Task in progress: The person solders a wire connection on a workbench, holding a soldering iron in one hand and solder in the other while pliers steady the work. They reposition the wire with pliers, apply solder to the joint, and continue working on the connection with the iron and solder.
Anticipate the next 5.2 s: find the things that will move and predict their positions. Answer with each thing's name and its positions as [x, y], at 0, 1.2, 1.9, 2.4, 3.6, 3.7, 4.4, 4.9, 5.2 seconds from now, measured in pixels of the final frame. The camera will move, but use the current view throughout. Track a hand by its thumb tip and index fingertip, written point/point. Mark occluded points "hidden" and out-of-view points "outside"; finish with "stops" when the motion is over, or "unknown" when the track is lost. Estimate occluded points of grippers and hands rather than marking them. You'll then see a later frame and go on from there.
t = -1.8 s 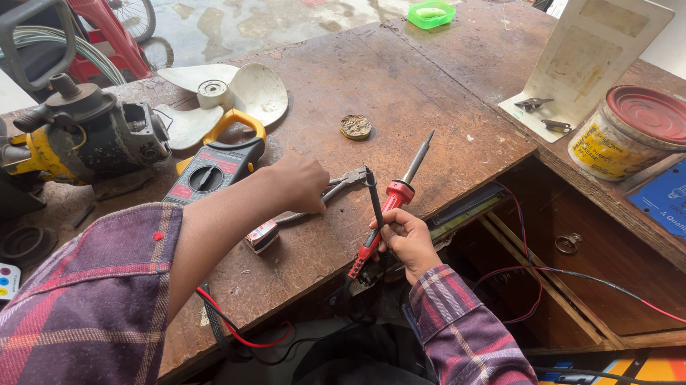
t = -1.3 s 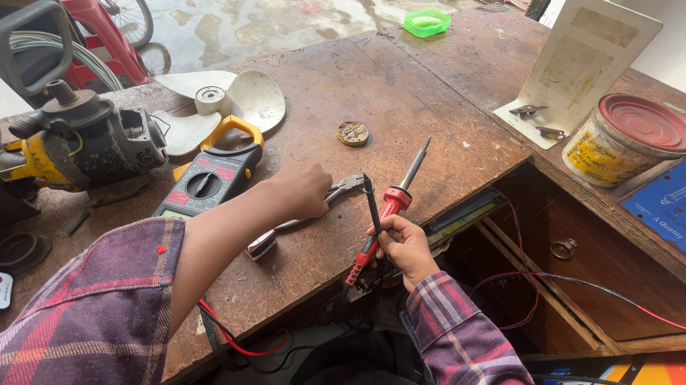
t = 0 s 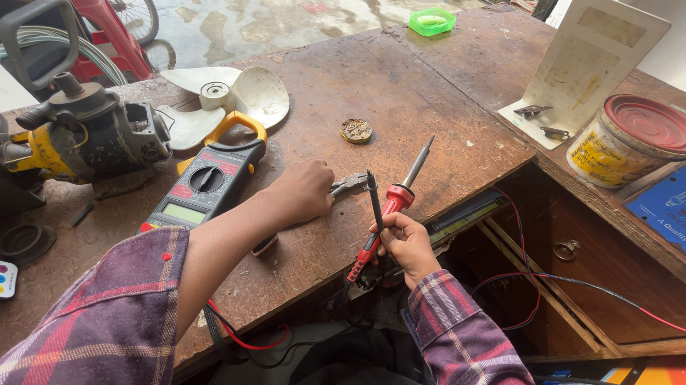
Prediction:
red-handled soldering iron: [399, 197] [399, 197] [399, 197] [396, 197] [333, 171] [331, 175] [322, 200] [314, 222] [309, 227]
black multimeter test probe: [375, 200] [374, 201] [372, 200] [375, 203] [423, 200] [425, 201] [412, 206] [395, 202] [392, 208]
left hand: [327, 198]/[319, 192] [331, 197]/[320, 191] [380, 248]/[367, 238] [375, 256]/[364, 241] [310, 241]/[297, 231] [308, 243]/[294, 233] [293, 262]/[279, 230] [283, 282]/[297, 231] [275, 286]/[289, 235]
right hand: [379, 231]/[374, 228] [379, 232]/[374, 228] [379, 234]/[374, 225] [379, 229]/[374, 228] [436, 229]/[437, 230] [438, 230]/[430, 228] [425, 220]/[419, 210] [409, 214]/[410, 211] [409, 221]/[413, 218]

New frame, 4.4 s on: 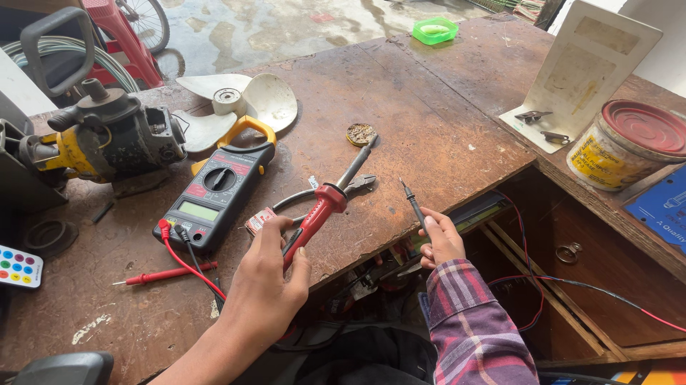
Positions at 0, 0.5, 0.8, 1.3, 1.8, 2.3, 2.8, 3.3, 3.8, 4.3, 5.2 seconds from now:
red-handled soldering iron: [329, 198] [322, 219] [317, 224] [327, 220] [326, 222] [325, 224] [327, 220] [329, 216] [324, 210] stops
black multimeter test probe: [415, 206] [398, 203] [396, 209] stops
left hand: [303, 255]/[290, 225] [293, 274]/[306, 225] [286, 277]/[299, 230] [296, 264]/[311, 221] [296, 265]/[311, 223] [295, 265]/[309, 225] [292, 261]/[307, 221] [278, 253]/[301, 225] [270, 250]/[293, 226] [274, 244]/[296, 224] [272, 246]/[302, 217]
right hand: [428, 220]/[422, 211] [413, 214]/[413, 212] [413, 222]/[416, 219] stops

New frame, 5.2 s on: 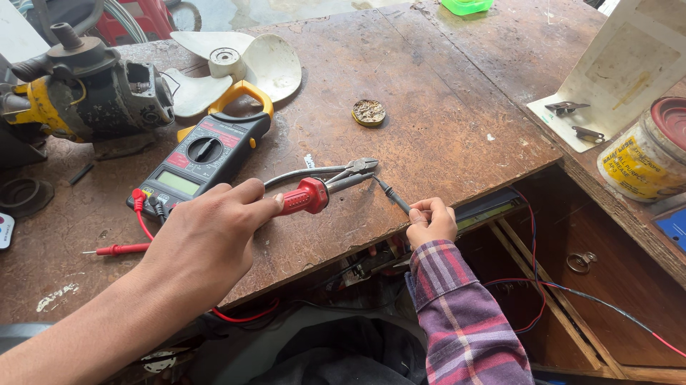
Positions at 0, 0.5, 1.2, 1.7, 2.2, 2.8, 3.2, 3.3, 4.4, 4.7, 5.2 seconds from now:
left hand: [244, 234]/[281, 204] [244, 224]/[281, 201] [251, 224]/[276, 200] [254, 223]/[281, 197] [254, 223]/[290, 192] [250, 219]/[279, 187] [251, 223]/[272, 189] [251, 225]/[271, 192] [246, 222]/[268, 193] [247, 223]/[269, 194] [247, 222]/[272, 190]

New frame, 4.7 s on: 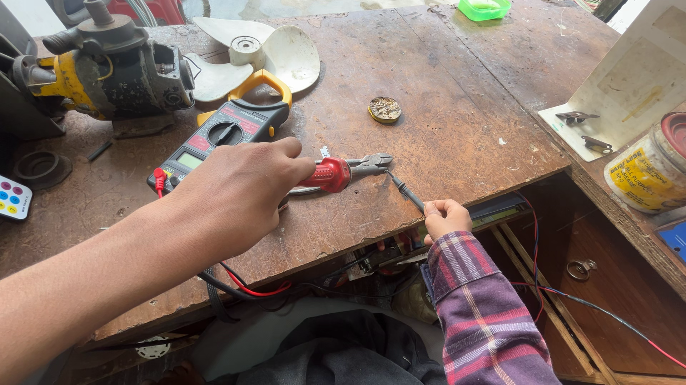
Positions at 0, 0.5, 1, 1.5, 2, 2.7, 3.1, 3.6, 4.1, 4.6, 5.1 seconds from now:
left hand: [276, 205]/[298, 179] [276, 203]/[302, 174] [277, 204]/[299, 175] [273, 203]/[297, 176] [274, 201]/[299, 173] [273, 202]/[302, 174] [273, 199]/[302, 176] [276, 188]/[306, 170] [274, 196]/[301, 173] [274, 194]/[302, 174] [275, 192]/[311, 176]

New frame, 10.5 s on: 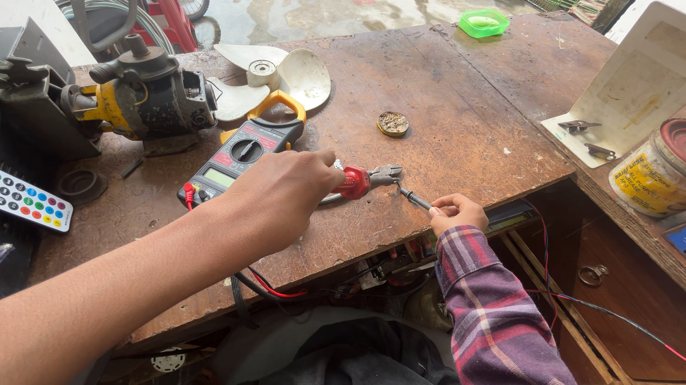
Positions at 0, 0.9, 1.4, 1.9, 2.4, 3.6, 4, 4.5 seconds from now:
red-handled soldering iron: [355, 183] [350, 185] [347, 183] [349, 185] [348, 186] [346, 186] [340, 190] [341, 190]
left hand: [299, 199]/[322, 192] [293, 199]/[319, 192] [294, 200]/[313, 189] [296, 203]/[317, 191] [295, 204]/[315, 195] [292, 207]/[319, 193] [286, 213]/[322, 196] [288, 213]/[315, 198]

